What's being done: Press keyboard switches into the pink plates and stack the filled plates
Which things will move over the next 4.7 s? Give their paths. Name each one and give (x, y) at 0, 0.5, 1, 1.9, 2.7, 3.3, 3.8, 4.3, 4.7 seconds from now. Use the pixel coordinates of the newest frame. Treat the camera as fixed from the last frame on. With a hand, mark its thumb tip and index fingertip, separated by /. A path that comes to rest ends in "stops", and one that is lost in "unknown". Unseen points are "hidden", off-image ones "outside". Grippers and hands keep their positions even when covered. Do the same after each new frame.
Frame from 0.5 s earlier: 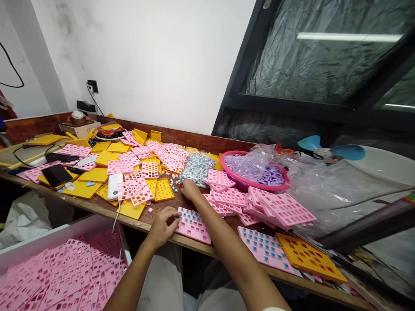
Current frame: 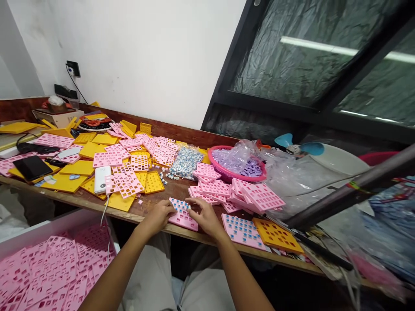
left hand: (174, 212)/(179, 215) (173, 212)/(178, 215) (178, 221)/(180, 216) (168, 180)/(168, 182) (168, 204)/(169, 198) (170, 217)/(175, 218) (168, 223)/(171, 225) (169, 233)/(176, 221) (166, 179)/(165, 178)
right hand: (189, 208)/(185, 202) (185, 215)/(186, 211) (185, 213)/(186, 212) (188, 212)/(185, 214) (177, 175)/(176, 177) (186, 197)/(185, 197) (190, 214)/(188, 212) (193, 216)/(187, 214) (191, 203)/(188, 199)

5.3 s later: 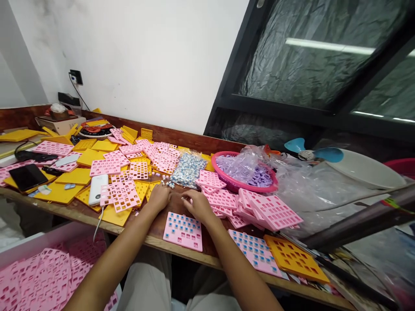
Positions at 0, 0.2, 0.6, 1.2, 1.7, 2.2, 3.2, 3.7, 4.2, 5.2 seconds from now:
left hand: (170, 194)/(169, 195) (173, 196)/(171, 197) (175, 199)/(177, 199) (184, 236)/(188, 235) (181, 238)/(181, 237) (181, 242)/(180, 240) (173, 185)/(170, 185) (183, 196)/(184, 195) (184, 226)/(184, 224) unknown
right hand: (184, 200)/(181, 198) (192, 220)/(185, 217) (191, 239)/(183, 239) (192, 239)/(185, 238) (189, 251)/(183, 241) (175, 190)/(173, 188) (205, 238)/(198, 233) (202, 237)/(198, 236) (202, 237)/(195, 235) (174, 189)/(173, 189)

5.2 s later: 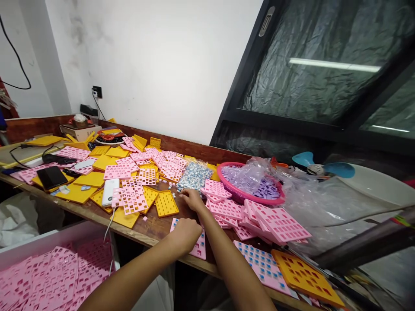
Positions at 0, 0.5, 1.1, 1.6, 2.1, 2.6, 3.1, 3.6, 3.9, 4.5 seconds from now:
right hand: (181, 196)/(180, 196) (211, 222)/(206, 214) (203, 248)/(203, 247) (202, 249)/(198, 245) (204, 248)/(199, 244) (201, 246)/(198, 247) (201, 247)/(199, 247) (217, 257)/(208, 243) (225, 254)/(217, 246) (220, 254)/(214, 246)

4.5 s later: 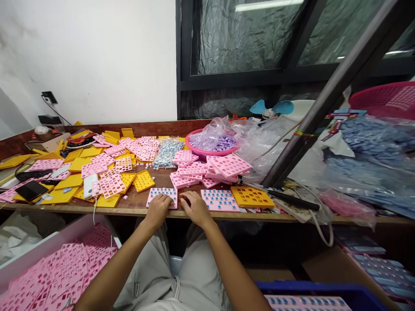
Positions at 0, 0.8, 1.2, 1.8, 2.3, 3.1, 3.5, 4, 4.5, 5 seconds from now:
pink keyboard plate: (162, 198) (162, 198) (164, 201) (216, 199) (220, 198) (223, 195) stops
pink keyboard plate: (185, 156) (185, 156) (185, 156) (185, 156) (186, 157) (163, 201) (169, 198) (169, 198) (168, 198) (166, 200)
left hand: (171, 203)/(172, 204) (154, 211)/(154, 195) (156, 206)/(151, 194) (209, 216)/(205, 195) (187, 166)/(183, 158) (169, 207)/(173, 199) (154, 187)/(155, 183) (148, 166)/(147, 164) (154, 162)/(156, 163) (161, 180)/(161, 183)
right hand: (183, 199)/(179, 196) (163, 220)/(163, 198) (167, 209)/(173, 191) (216, 206)/(228, 189) (210, 210)/(214, 197) (171, 182)/(170, 177) (156, 179)/(150, 178) (160, 173)/(156, 172) (161, 177)/(158, 177) (165, 186)/(162, 187)

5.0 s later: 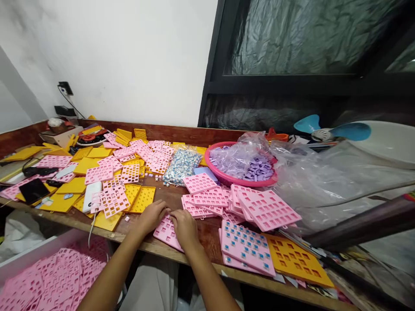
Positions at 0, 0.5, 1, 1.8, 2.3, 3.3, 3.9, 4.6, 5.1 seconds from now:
left hand: (168, 209)/(168, 211) (168, 214)/(168, 216) (162, 216)/(162, 220) (162, 226)/(164, 216) (162, 183)/(159, 183) (155, 222)/(161, 221) (153, 182)/(155, 183) (163, 194)/(165, 194) (163, 220)/(166, 221)
right hand: (172, 217)/(168, 217) (169, 230)/(166, 218) (170, 189)/(169, 189) (167, 209)/(164, 205) (174, 220)/(170, 219) (168, 231)/(168, 215) (170, 231)/(169, 215) (173, 230)/(171, 214) (171, 190)/(170, 184)

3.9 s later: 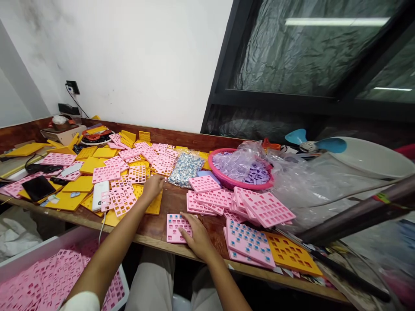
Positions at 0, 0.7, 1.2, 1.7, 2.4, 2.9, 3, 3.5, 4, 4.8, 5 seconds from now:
left hand: (164, 182)/(164, 183) (174, 194)/(175, 194) (175, 219)/(177, 220) (176, 223)/(177, 222) (179, 189)/(178, 185) (174, 182)/(175, 186) (173, 183)/(173, 186) (171, 184)/(171, 186) (171, 184)/(171, 185) (180, 191)/(177, 190) (177, 188)/(175, 188)
right hand: (183, 229)/(181, 214) (185, 228)/(183, 213) (181, 190)/(179, 185) (183, 180)/(181, 182) (185, 187)/(185, 189) (179, 185)/(178, 186) (177, 185)/(176, 188) (173, 191)/(177, 194) (175, 196)/(177, 196) (181, 195)/(181, 195) (179, 198)/(178, 197)

